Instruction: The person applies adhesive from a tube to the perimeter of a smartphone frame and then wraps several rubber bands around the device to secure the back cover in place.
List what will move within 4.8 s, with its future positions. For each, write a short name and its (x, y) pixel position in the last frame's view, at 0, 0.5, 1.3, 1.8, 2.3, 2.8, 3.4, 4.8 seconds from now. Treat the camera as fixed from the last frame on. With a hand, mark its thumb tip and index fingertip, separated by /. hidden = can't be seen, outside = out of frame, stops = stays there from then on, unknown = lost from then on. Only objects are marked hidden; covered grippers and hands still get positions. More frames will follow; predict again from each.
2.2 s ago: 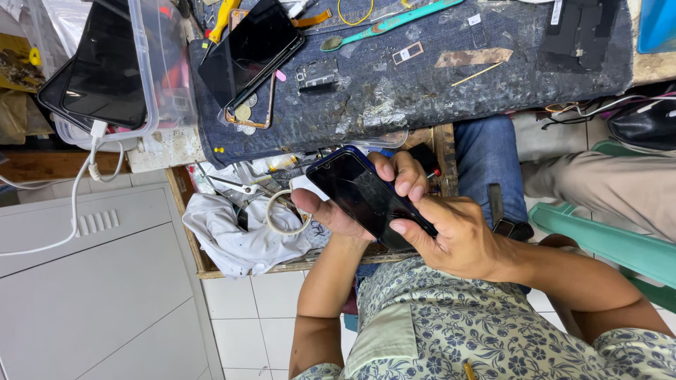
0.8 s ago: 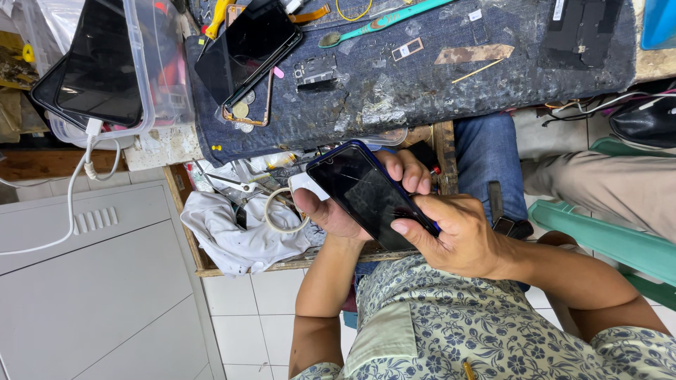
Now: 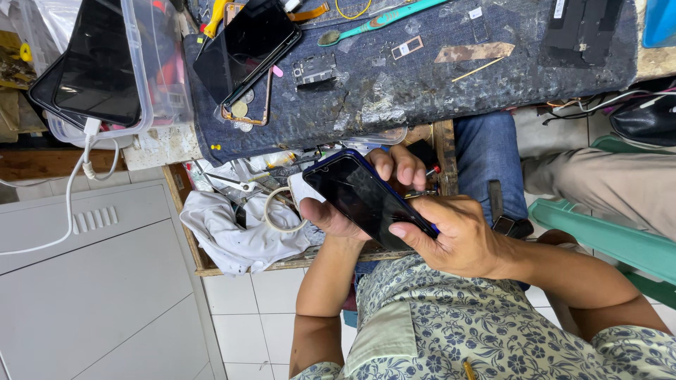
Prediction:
blue smartphone with cracked black screen: (369, 201) (369, 196) (353, 181) (361, 194) (385, 204) (381, 207) (380, 207) (352, 171)
black SIM tray: (478, 26) (478, 26) (478, 26) (466, 90) (453, 152) (455, 156) (453, 158) (431, 97)
small white SIM card: (475, 14) (475, 14) (475, 14) (463, 80) (450, 143) (452, 146) (451, 149) (433, 91)
left hand: (295, 212)/(385, 178) (295, 203)/(386, 172) (317, 189)/(373, 146) (351, 179)/(379, 161) (381, 198)/(405, 169) (376, 196)/(399, 171) (374, 195)/(398, 172) (344, 176)/(370, 145)
right hand: (395, 228)/(401, 214) (398, 225)/(409, 213) (467, 135)/(467, 139) (479, 9)/(478, 3) (461, 154)/(437, 139) (457, 156)/(433, 140) (454, 157)/(432, 140) (452, 120)/(447, 103)

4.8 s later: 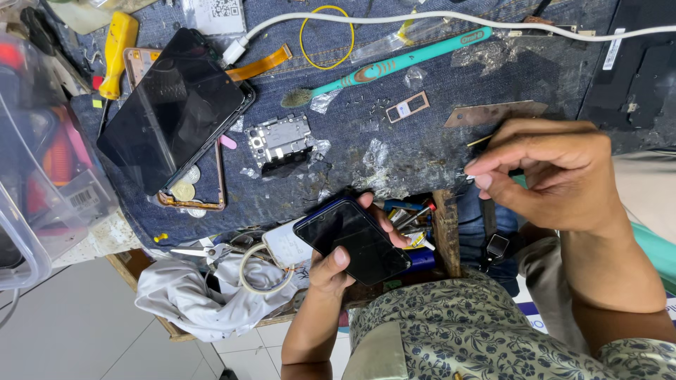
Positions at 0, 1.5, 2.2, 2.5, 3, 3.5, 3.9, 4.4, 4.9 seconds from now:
blue smartphone with cracked black screen: (352, 240) (358, 242) (361, 246) (360, 246) (361, 250) (361, 254) (361, 253) stops
black SIM tray: (466, 183) (479, 154) (478, 160) (475, 159) (479, 163) (475, 167) (457, 167) (452, 149) (452, 149)
rose-gold SIM tray with card: (407, 108) (407, 108) (407, 108) (407, 108) (407, 108) (407, 108) (407, 108) (419, 137) (328, 21)
small white SIM card: (469, 175) (482, 143) (481, 146) (476, 145) (480, 149) (477, 152) (458, 153) (447, 137) (447, 137)
right hand: (479, 177)/(476, 161) (495, 140)/(491, 123) (488, 155)/(494, 131) (485, 155)/(491, 133) (490, 159)/(497, 139) (484, 165)/(493, 143) (471, 164)/(471, 146) (423, 131)/(419, 113) (352, 11)/(355, 22)

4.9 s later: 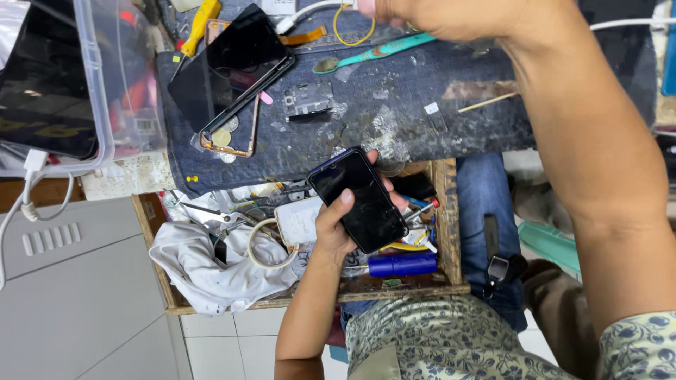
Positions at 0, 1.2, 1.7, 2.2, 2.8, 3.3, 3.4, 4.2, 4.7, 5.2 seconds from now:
rose-gold SIM tray with card: (352, 4) (391, 92) (392, 94) (393, 96) (392, 96) (392, 95) (392, 95) (396, 81) (400, 75) (399, 77)
right hand: (367, 2)/(368, 13) (393, 87)/(380, 81) (401, 86)/(381, 85) (402, 90)/(380, 90) (404, 86)/(382, 88) (401, 87)/(378, 85) (407, 81)/(381, 80) (429, 71)/(417, 70) (430, 76)/(430, 63) (429, 83)/(430, 70)

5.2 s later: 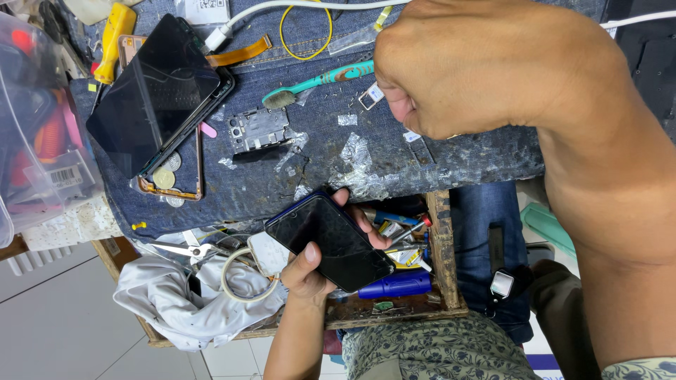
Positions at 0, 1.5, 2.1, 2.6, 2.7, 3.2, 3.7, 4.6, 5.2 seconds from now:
blue smartphone with cracked black screen: (327, 242) (327, 244) (328, 244) (331, 248) (330, 249) (336, 256) (358, 296) (391, 320) (394, 330)
black SIM tray: (418, 149) (418, 149) (418, 149) (429, 143) (426, 147) (437, 153) (440, 138) (416, 313) (420, 322)
small white SIM card: (412, 136) (412, 136) (412, 136) (413, 145) (409, 149) (419, 156) (423, 140) (413, 308) (419, 311)
left hand: (314, 250)/(343, 193) (312, 252)/(344, 196) (314, 255)/(345, 196) (316, 256)/(349, 195) (314, 255)/(349, 194) (325, 260)/(349, 198) (364, 284)/(315, 228) (406, 315)/(401, 303) (409, 326)/(404, 310)
right hand: (411, 110)/(411, 94) (427, 113)/(418, 97) (424, 103)/(414, 93) (423, 158)/(416, 140) (421, 156)/(418, 144) (430, 170)/(418, 150) (439, 167)/(425, 135) (430, 329)/(413, 313) (434, 328)/(424, 304)

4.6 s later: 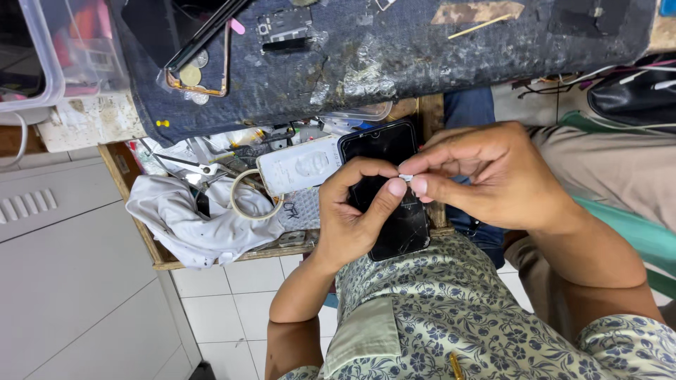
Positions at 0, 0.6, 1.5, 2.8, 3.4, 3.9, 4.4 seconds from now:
small white SIM card: (406, 177) (411, 181) (407, 181) hidden (421, 189) (417, 178) (415, 176)
right hand: (420, 184)/(406, 172) (424, 190)/(415, 171) (419, 183)/(420, 172) (422, 197)/(409, 187) (421, 197)/(422, 193) (427, 185)/(434, 177) (425, 182)/(430, 173)

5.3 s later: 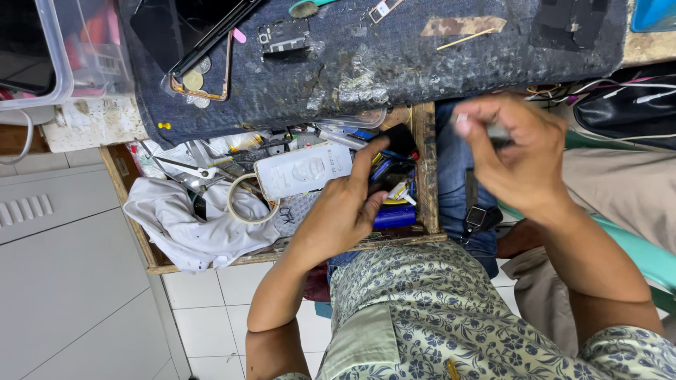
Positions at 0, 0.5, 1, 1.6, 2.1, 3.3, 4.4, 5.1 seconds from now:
blue smartphone with cracked black screen: (375, 179) (375, 189) (380, 196) (382, 198) (386, 177) (364, 168) (358, 181) (352, 200)
small white SIM card: (462, 119) (426, 150) (394, 177) (390, 187) hidden hidden hidden hidden
left hand: (378, 197)/(376, 144) (359, 200)/(361, 190) (370, 213)/(374, 200) (377, 218)/(376, 203) (381, 193)/(375, 175) (290, 136)/(404, 129) (285, 150)/(395, 138) (285, 148)/(366, 165)
right hand: (460, 116)/(459, 110) (471, 94)/(440, 75) (398, 188)/(397, 165) (403, 198)/(405, 188) (414, 217)/(416, 181) (391, 214)/(389, 219) (382, 224)/(389, 218) (371, 233)/(384, 211)

